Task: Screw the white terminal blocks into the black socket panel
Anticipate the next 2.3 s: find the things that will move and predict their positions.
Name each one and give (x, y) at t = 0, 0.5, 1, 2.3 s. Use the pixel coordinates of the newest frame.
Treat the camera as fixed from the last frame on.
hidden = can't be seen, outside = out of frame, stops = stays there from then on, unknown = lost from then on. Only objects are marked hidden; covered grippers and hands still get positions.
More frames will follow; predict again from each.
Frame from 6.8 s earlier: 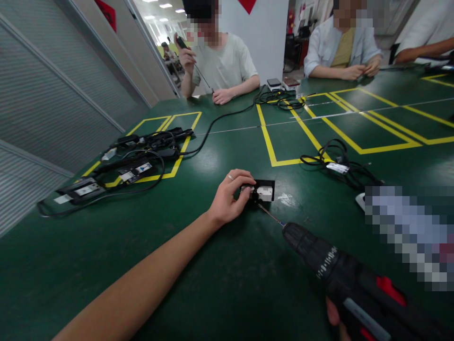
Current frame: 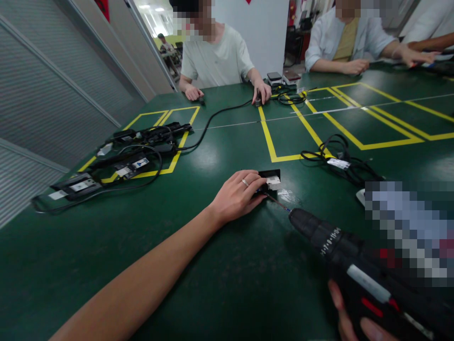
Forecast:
black and red cordless drill: hidden hidden (364, 272) (391, 259)

